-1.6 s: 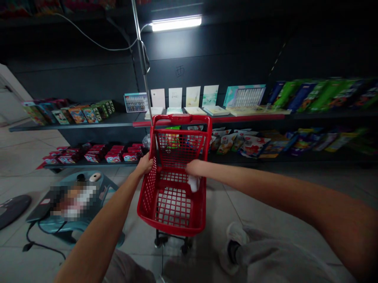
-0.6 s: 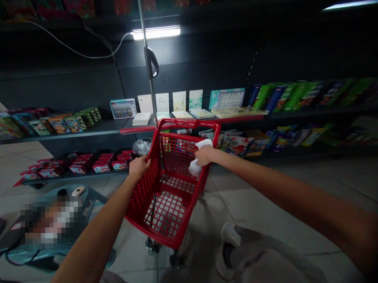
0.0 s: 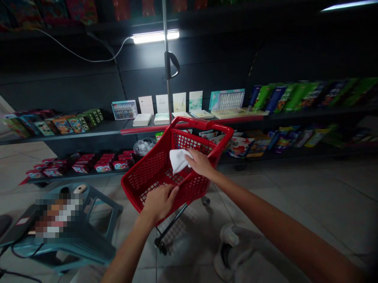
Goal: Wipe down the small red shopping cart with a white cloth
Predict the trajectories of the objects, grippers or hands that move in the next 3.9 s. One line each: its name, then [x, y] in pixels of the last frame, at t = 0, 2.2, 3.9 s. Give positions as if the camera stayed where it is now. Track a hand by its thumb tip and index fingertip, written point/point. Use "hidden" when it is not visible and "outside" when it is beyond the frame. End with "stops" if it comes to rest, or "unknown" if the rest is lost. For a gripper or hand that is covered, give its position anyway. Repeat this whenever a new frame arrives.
small red shopping cart: [176, 171] [183, 163] [173, 162]
white cloth: [180, 160] [162, 202] hidden
left hand: [175, 185]/[173, 191] [170, 180]/[166, 186] [151, 173]/[145, 181]
right hand: [185, 157]/[185, 156] [152, 199]/[150, 195] unknown

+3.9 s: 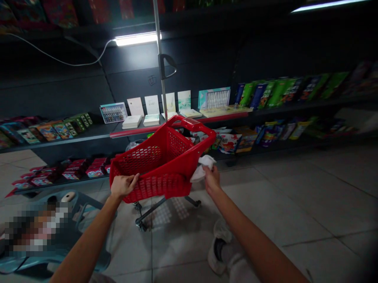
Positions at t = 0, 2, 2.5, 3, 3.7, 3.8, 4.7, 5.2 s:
small red shopping cart: [161, 164] [154, 172] [154, 170] [150, 170] [153, 170] [155, 170] [149, 158] [149, 162]
white cloth: hidden hidden hidden [167, 158] [164, 175] [165, 177] [179, 160] [186, 144]
left hand: [138, 177]/[133, 185] [143, 176]/[143, 186] [134, 178]/[132, 186] [130, 174]/[134, 180] [127, 172]/[133, 175] [127, 171]/[133, 175] [154, 177]/[159, 174] [152, 182]/[158, 182]

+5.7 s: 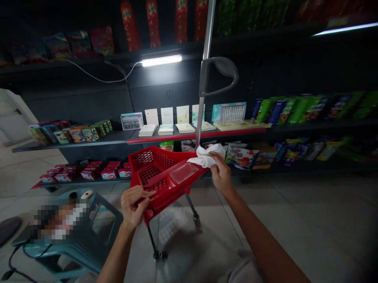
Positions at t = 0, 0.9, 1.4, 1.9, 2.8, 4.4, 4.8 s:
small red shopping cart: [165, 177] [162, 182] [158, 182] [159, 179] [164, 178] [176, 173] [177, 171]
white cloth: [207, 156] [199, 157] [186, 170] [171, 177] [195, 165] [219, 163] [191, 175]
left hand: [148, 196]/[155, 195] [104, 194]/[116, 194] [98, 183]/[97, 176] [155, 201]/[158, 195] [132, 190]/[142, 180] [151, 173]/[155, 166] [153, 173]/[156, 166]
right hand: [211, 164]/[206, 155] [212, 145]/[200, 142] [197, 171]/[185, 169] [175, 186]/[168, 181] [195, 172]/[191, 168] [218, 169]/[223, 163] [184, 176]/[185, 169]

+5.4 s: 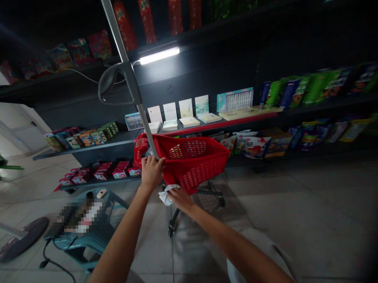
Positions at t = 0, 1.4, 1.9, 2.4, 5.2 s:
white cloth: [168, 194] hidden [172, 184] [174, 175] [180, 198]
left hand: [164, 165]/[165, 159] [166, 165]/[163, 160] [165, 164]/[163, 160] [165, 166]/[163, 161] [157, 167]/[156, 162]

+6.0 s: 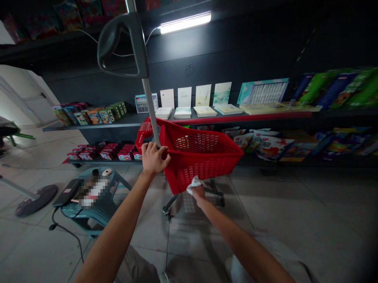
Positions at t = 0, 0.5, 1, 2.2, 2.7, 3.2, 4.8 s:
small red shopping cart: [193, 154] [192, 154] [188, 156] [182, 156] stops
white cloth: [187, 179] [188, 173] [231, 160] [235, 161] [233, 164] [217, 201] [235, 169]
left hand: [169, 154]/[168, 149] [169, 153]/[167, 151] [163, 150]/[161, 149] [187, 167]/[179, 159] [180, 168]/[174, 160] [178, 169]/[172, 160] [183, 168]/[176, 161]

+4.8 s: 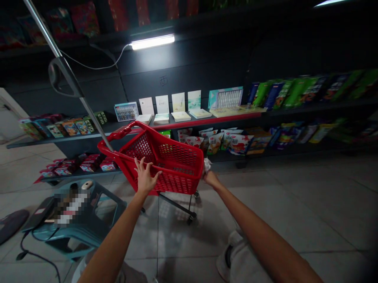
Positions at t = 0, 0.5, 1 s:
white cloth: [207, 166] [193, 202] hidden
left hand: [160, 171]/[154, 165] [149, 168]/[147, 170] [146, 171]/[144, 173]
right hand: [204, 174]/[201, 171] [190, 200]/[189, 197] unknown

